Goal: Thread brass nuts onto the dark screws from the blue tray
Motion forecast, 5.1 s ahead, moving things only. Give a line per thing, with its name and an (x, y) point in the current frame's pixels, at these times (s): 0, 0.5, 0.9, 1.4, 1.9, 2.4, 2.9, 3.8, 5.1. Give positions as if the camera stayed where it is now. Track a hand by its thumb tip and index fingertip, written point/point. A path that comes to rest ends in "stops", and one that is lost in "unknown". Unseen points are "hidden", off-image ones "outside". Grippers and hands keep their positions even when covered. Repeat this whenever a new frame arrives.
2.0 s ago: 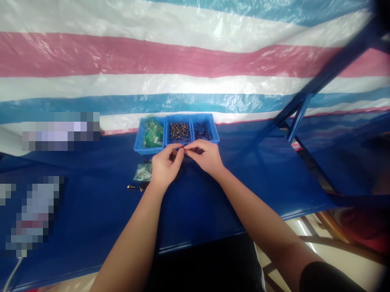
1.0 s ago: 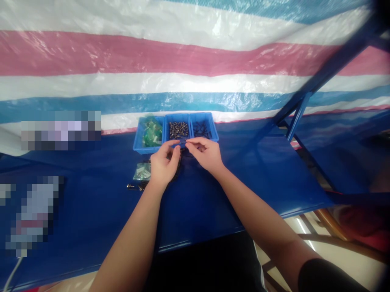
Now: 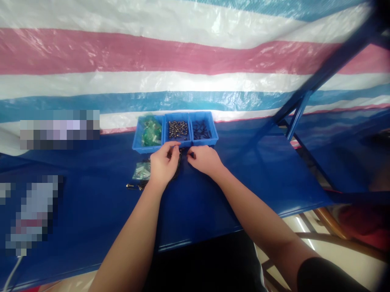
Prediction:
small dark blue screw: (188, 154) (183, 147) stops
right hand: (189, 156)/(189, 156) (186, 149)/(185, 149) (184, 148)/(183, 144) stops

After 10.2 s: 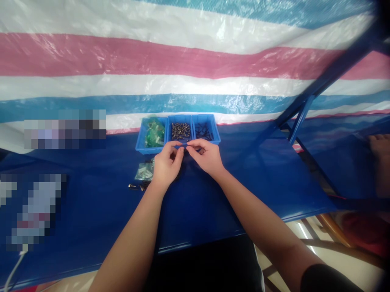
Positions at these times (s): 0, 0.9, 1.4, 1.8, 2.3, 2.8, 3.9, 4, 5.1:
small dark blue screw: (185, 145) (184, 146) (185, 146) (184, 146) (184, 145) (184, 146) (184, 145) (184, 145) (196, 140)
right hand: (189, 148)/(188, 146) (189, 149)/(187, 145) (189, 149)/(187, 146) (188, 149)/(187, 146) (189, 149)/(187, 145) (188, 149)/(187, 145) (188, 149)/(186, 145) (187, 149)/(186, 146) (197, 141)/(196, 139)

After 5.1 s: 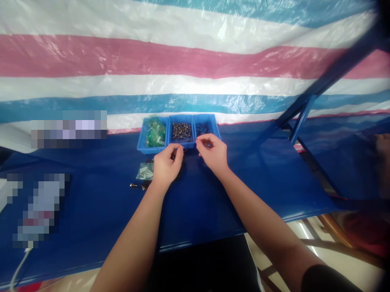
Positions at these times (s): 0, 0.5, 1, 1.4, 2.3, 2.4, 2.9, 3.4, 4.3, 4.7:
small dark blue screw: hidden hidden hidden hidden (189, 158) (186, 156) (184, 146) stops
right hand: (198, 141)/(197, 139) (196, 145)/(193, 144) (189, 160)/(184, 155) (190, 159)/(189, 159) (191, 159)/(190, 161) (189, 158)/(187, 159) (190, 149)/(185, 149) (188, 148)/(187, 146) (186, 151)/(185, 147) (185, 151)/(184, 146)

